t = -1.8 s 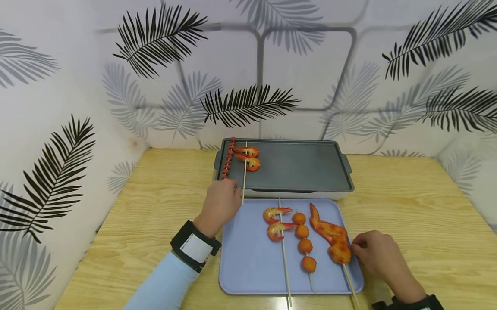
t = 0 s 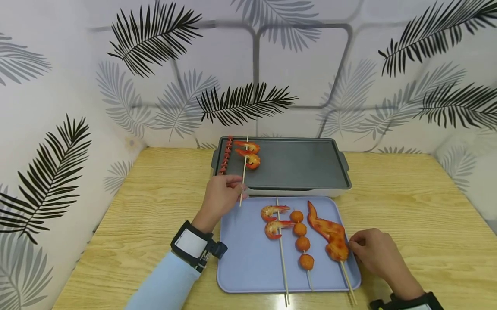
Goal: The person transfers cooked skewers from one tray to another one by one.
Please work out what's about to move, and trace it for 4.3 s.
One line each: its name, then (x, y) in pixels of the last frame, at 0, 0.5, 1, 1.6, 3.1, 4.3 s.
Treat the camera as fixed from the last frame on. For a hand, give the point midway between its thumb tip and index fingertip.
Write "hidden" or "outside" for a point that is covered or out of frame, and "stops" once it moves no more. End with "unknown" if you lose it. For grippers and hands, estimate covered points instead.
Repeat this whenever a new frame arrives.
shrimp skewer: (246, 160) (247, 169) (254, 198) (252, 225) (250, 229) (250, 229)
left hand: (246, 180) (247, 196) (254, 232) (255, 258) (257, 260) (237, 224)

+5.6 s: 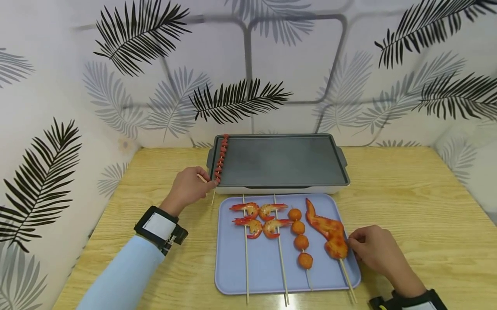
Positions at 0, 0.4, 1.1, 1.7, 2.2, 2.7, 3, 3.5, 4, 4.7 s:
small red sausage skewer: (221, 162) (221, 162) (216, 161) (220, 174) (220, 196) (218, 221) (225, 238) (223, 245) stops
left hand: (217, 181) (221, 188) (220, 183) (222, 203) (223, 229) (222, 256) (227, 273) (227, 278) (226, 276) (225, 273)

